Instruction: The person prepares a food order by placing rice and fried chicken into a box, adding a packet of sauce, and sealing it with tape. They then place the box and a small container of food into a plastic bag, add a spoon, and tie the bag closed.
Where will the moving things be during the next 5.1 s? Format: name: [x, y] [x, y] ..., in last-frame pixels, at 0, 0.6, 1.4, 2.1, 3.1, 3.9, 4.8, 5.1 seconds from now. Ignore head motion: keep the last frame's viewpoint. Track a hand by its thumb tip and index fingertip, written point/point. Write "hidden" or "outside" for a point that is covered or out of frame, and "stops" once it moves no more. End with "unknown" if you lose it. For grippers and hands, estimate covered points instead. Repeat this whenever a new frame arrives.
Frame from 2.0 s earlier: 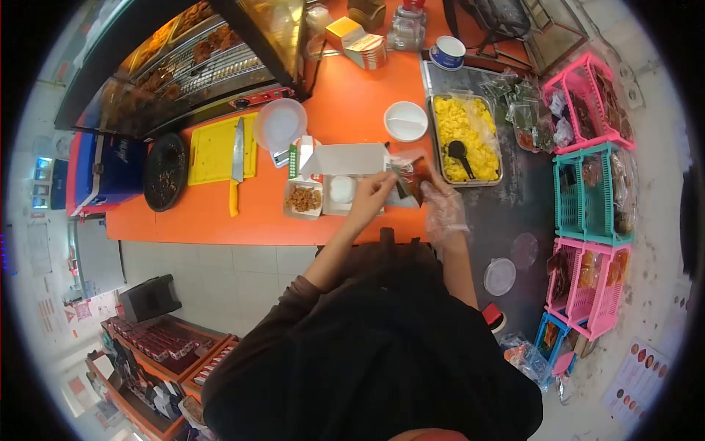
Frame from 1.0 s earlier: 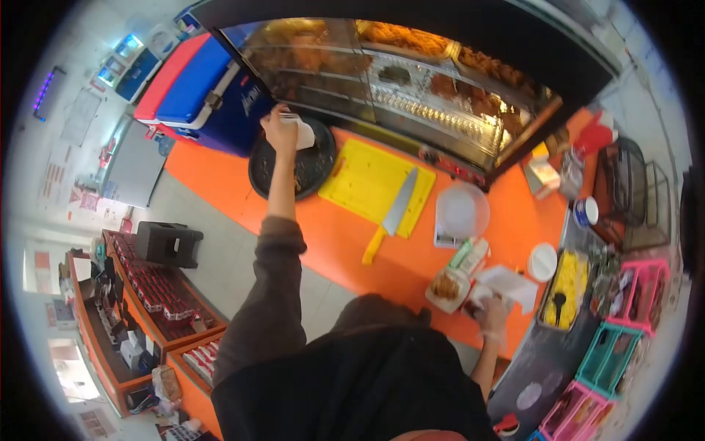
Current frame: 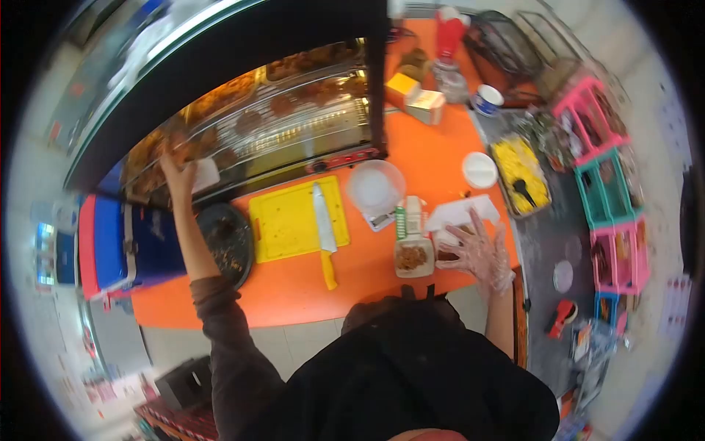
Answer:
paper receipt: [205, 174] [506, 310] [553, 289] [524, 273] [542, 258] hidden hidden [542, 254]
black pen: hidden [588, 380] hidden hidden hidden [544, 274] stops
sliding glass door of food warmer: [215, 143] [310, 133] stops
left hand: [188, 162]/[169, 142] [520, 286]/[540, 267] [555, 280]/[565, 256] [528, 281]/[528, 266] [540, 269]/[545, 243] unknown
right hand: [505, 224]/[470, 209] [576, 231]/[581, 232] [576, 230]/[580, 217] [571, 257]/[569, 255] [586, 295]/[581, 293] [547, 260]/[544, 261] [544, 263]/[540, 265] [544, 265]/[540, 268]

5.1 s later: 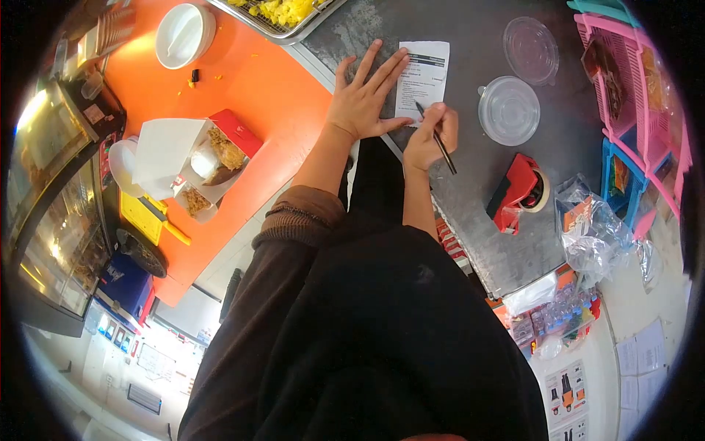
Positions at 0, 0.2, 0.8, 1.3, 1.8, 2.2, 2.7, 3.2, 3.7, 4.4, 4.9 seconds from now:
white and red meal box: [198, 155] [198, 155] [198, 155] [198, 155] [198, 155] [212, 164] [235, 168] [241, 167] [246, 157] [380, 200] [478, 235]
black pen: [436, 138] [434, 142] [438, 151] [442, 143] [426, 123] stops
left hand: [411, 120]/[406, 60] [412, 121]/[405, 60] [408, 130]/[406, 64] [405, 132]/[406, 65] [170, 200]/[141, 210] [174, 207]/[168, 194] [194, 201]/[197, 179] [238, 214]/[220, 169] [256, 187]/[231, 155] [357, 230]/[377, 206] [456, 260]/[488, 253]
right hand: [434, 106]/[425, 111] [434, 109]/[426, 113] [432, 120]/[423, 129] [441, 118]/[438, 119] [289, 128]/[276, 92] [210, 129]/[207, 119] [262, 169]/[243, 149] [267, 195]/[218, 163] [269, 186]/[229, 163] [511, 234]/[505, 229] [477, 266]/[465, 260]

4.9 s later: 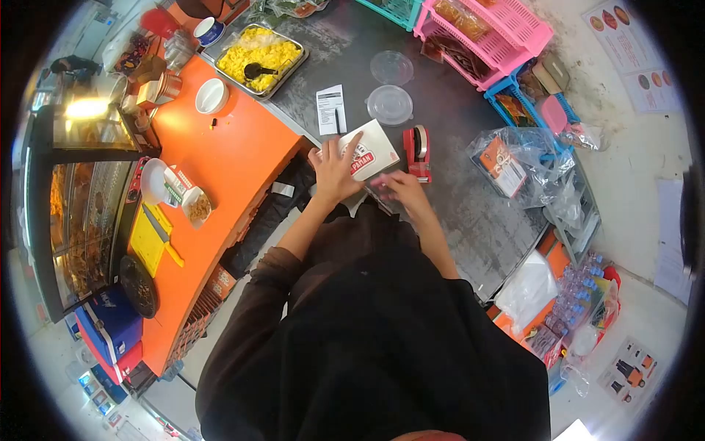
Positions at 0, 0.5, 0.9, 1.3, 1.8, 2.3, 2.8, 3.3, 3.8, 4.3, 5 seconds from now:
small green and orange food carton: [189, 198] [189, 198] [189, 198] [189, 198] [204, 187] [188, 175] [206, 185] [223, 195] [215, 206] [207, 198] [196, 202]
left hand: [362, 176]/[360, 134] [375, 188]/[370, 133] [373, 174]/[378, 131] [298, 150]/[276, 131] [185, 186]/[191, 184] [184, 169]/[175, 154] [215, 213]/[210, 194] [222, 194]/[220, 175] [208, 203]/[214, 192] [204, 192]/[206, 185] [208, 211]/[200, 199]
right hand: [385, 181]/[380, 188] [396, 178]/[397, 174] [420, 176]/[416, 177] [415, 199]/[415, 201] [236, 168]/[238, 155] [201, 152]/[186, 129] [236, 169]/[233, 150] [234, 183]/[234, 155] [226, 185]/[225, 158] [220, 180]/[222, 163] [208, 185]/[207, 163]

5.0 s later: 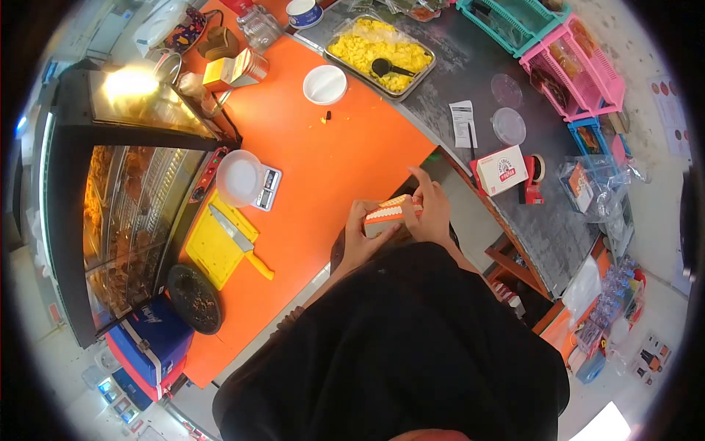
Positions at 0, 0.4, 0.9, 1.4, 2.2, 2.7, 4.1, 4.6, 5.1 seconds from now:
small green and orange food carton: [390, 215] [384, 219] [364, 224] [366, 222] [348, 232] [349, 230] [376, 230] [376, 223] [371, 221]
left hand: [394, 225]/[382, 211] [389, 227]/[374, 208] [378, 231]/[360, 212] [379, 231]/[358, 209] [334, 215]/[343, 194] [353, 247]/[349, 204] [368, 221]/[366, 205] [372, 212]/[369, 192] [353, 203]/[354, 194]
right hand: [411, 197]/[413, 171] [411, 186]/[409, 166] [406, 180]/[394, 170] [416, 174]/[386, 170] [354, 256]/[344, 185] [354, 247]/[363, 177] [375, 215]/[361, 186] [385, 170]/[362, 161] [385, 215]/[391, 159]

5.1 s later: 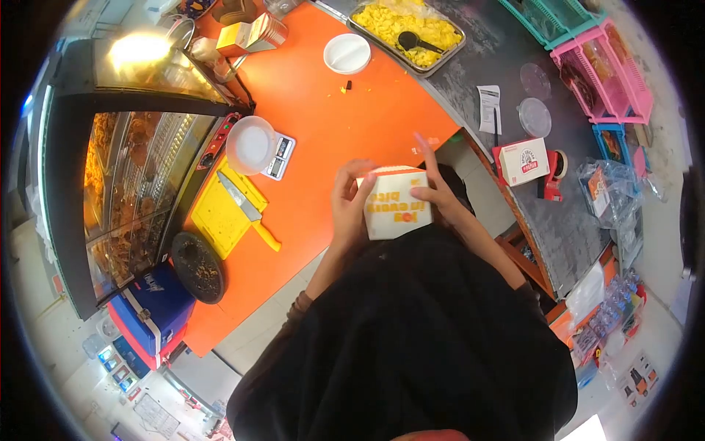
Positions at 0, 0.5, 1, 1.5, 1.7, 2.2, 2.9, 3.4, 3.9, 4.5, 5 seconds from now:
small green and orange food carton: [395, 202] [406, 230] [398, 199] [408, 208] [411, 207] [477, 199] [524, 158] [537, 153] [532, 160] stops
clear plastic bag: hidden hidden hidden hidden hidden [544, 348] [544, 348] [544, 349] [588, 322] [493, 306] [460, 220]
left hand: [373, 179]/[375, 170] [400, 231]/[396, 218] [407, 219]/[395, 202] [408, 220]/[400, 213] [406, 209]/[397, 197] [491, 185]/[483, 165] [549, 158]/[543, 139] [563, 156]/[549, 141] [588, 314]/[596, 288] [494, 301]/[491, 291] [457, 210]/[456, 206]
right hand: [408, 196]/[417, 136] [417, 223]/[428, 187] [418, 198]/[401, 195] [437, 171]/[422, 159] [451, 177]/[422, 162] [523, 178]/[529, 170] [544, 336]/[547, 339] [547, 337]/[548, 341] [581, 335]/[583, 316] [507, 312]/[503, 303] [520, 260]/[521, 267]

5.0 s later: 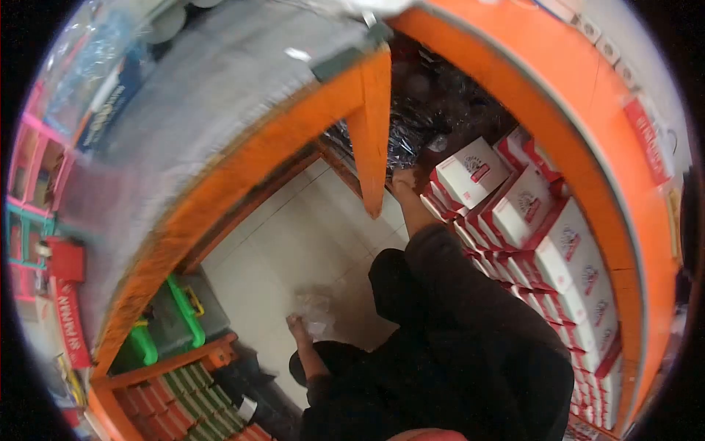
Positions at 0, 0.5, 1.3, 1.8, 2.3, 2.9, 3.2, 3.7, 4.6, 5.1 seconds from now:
clear plastic bag: [313, 310] [286, 326] [278, 319] [281, 317] [285, 324] [285, 322] [311, 343] [351, 414] outside outside
white plastic bag: hidden hidden hidden hidden hidden hidden hidden [461, 125] hidden outside
left hand: [297, 315]/[292, 313] [276, 333]/[270, 326] [270, 325]/[261, 323] [273, 325]/[262, 322] [275, 324]/[266, 325] [275, 327]/[272, 322] [290, 345]/[299, 337] [328, 416]/[329, 405] outside/[142, 15] outside
right hand: [397, 164]/[412, 159] [401, 142]/[420, 139] [428, 137]/[441, 128] [401, 149]/[414, 144] [401, 147]/[414, 145] [383, 55]/[399, 45] [426, 61]/[431, 59] [489, 114]/[474, 135] unknown

